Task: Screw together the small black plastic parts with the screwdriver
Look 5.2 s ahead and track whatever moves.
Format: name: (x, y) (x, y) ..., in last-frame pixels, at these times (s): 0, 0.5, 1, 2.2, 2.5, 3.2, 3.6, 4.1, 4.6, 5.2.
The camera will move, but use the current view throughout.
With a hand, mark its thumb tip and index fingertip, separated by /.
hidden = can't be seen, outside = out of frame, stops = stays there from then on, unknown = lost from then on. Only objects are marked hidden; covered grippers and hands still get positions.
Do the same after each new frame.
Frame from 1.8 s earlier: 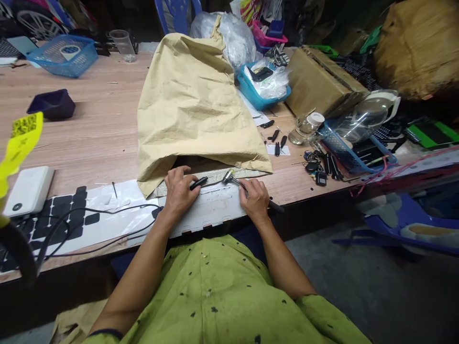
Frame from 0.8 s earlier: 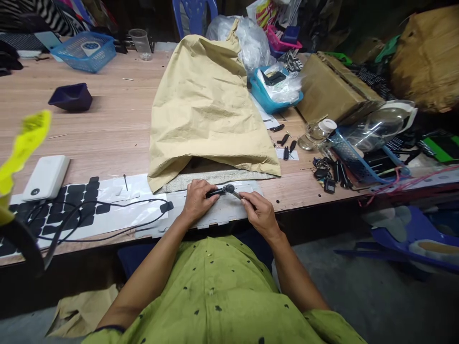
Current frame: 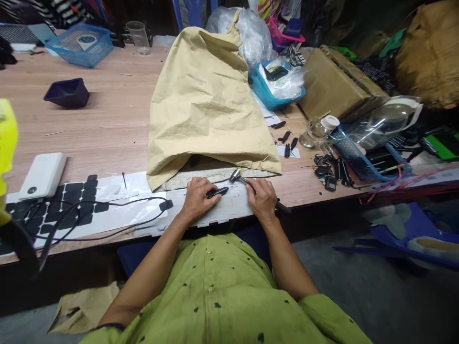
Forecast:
small metal hammer with black handle: (248, 184) (247, 185) (246, 184) (246, 184) (246, 183) (246, 184) (246, 183) (247, 183) (240, 195) (238, 198)
small black plastic part: (217, 192) (220, 228) (215, 231) hidden hidden hidden hidden hidden hidden hidden
left hand: (218, 195)/(218, 192) (217, 227)/(221, 224) (218, 229)/(220, 226) (201, 187)/(212, 182) (206, 190)/(211, 185) (215, 193)/(214, 191) stops
right hand: (249, 184)/(244, 180) (248, 184)/(242, 180) (247, 184)/(243, 179) (247, 183)/(242, 178) (247, 183)/(242, 179) (247, 183)/(242, 178) (247, 184)/(243, 179) (248, 183)/(243, 178) (241, 197)/(233, 191) (240, 199)/(232, 193)

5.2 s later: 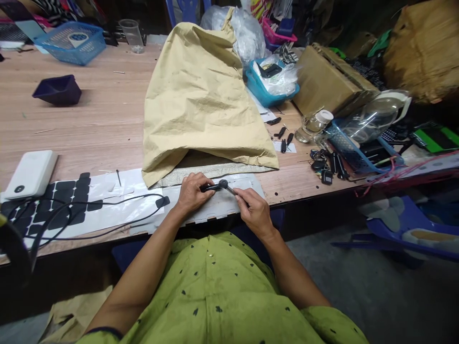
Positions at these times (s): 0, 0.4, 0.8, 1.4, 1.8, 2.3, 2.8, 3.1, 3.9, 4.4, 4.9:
small metal hammer with black handle: (237, 194) (238, 193) (230, 195) (243, 182) stops
small black plastic part: (210, 187) (211, 188) (209, 188) (212, 186) (215, 186) (213, 184) (206, 198) (211, 200) (211, 206) (211, 209) (212, 210)
left hand: (212, 190)/(214, 187) (212, 190)/(214, 187) (212, 190)/(214, 187) (214, 186)/(215, 185) (213, 184)/(215, 185) (210, 181)/(212, 186) (207, 194)/(212, 194) (213, 200)/(215, 196) (215, 203)/(214, 200) (217, 207)/(216, 204) (220, 209)/(217, 211)
right hand: (239, 195)/(230, 189) (239, 194)/(230, 189) (232, 196)/(223, 191) (245, 183)/(240, 178) stops

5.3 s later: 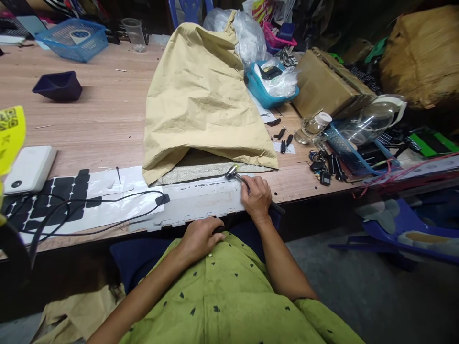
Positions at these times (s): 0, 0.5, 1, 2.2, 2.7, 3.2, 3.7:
small metal hammer with black handle: (244, 182) (243, 181) (242, 182) (244, 184) (234, 192) (230, 191) (243, 180)
left hand: (221, 235)/(223, 231) (220, 228)/(222, 229) (192, 154)/(190, 153) (210, 189)/(211, 184) (210, 189)/(213, 184) (210, 188)/(213, 185) (208, 182)/(209, 187)
right hand: (244, 182)/(239, 177) (243, 183)/(239, 177) (243, 183)/(238, 178) (245, 185)/(238, 180) (236, 194)/(228, 188) (231, 192)/(223, 188) (245, 180)/(241, 177)

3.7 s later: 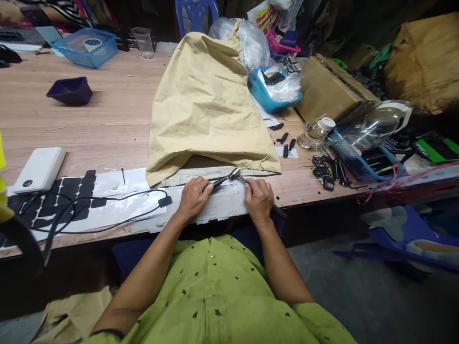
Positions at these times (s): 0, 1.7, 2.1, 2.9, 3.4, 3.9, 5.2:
small metal hammer with black handle: (246, 183) (241, 188) (240, 188) (246, 187) (242, 194) (241, 191) (246, 182)
small black plastic part: hidden hidden (222, 163) (217, 188) (217, 189) (219, 188) hidden
right hand: (248, 184)/(244, 181) (243, 189)/(238, 184) (242, 189)/(238, 184) (247, 189)/(240, 182) (243, 195)/(235, 190) (242, 191)/(234, 185) (248, 183)/(243, 178)

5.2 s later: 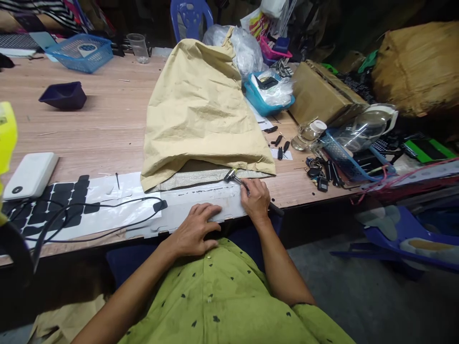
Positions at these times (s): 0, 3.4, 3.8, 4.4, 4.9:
small black plastic part: hidden hidden (211, 203) (208, 207) (219, 195)
left hand: (216, 238)/(218, 231) (207, 163)/(205, 169) (207, 187)/(206, 181) (211, 201)/(211, 198) (217, 198)/(218, 193)

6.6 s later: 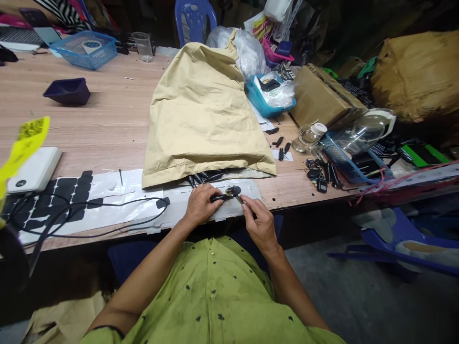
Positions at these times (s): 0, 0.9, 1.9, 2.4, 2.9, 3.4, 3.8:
small metal hammer with black handle: (245, 203) (247, 197) (251, 193) (250, 192) (249, 191) (253, 192) (244, 203)
small black plastic part: (192, 182) (192, 182) (192, 182) (190, 180) (183, 192) (219, 197) (219, 196)
left hand: (219, 199)/(221, 196) (219, 201)/(222, 188) (218, 233)/(223, 234) (195, 179)/(186, 179) (180, 195)/(178, 194) (216, 199)/(217, 196) (218, 199)/(220, 194)
right hand: (243, 205)/(236, 196) (248, 199)/(240, 191) (252, 195)/(248, 187) (251, 194)/(246, 187) (250, 194)/(245, 187) (254, 193)/(248, 186) (244, 204)/(237, 197)

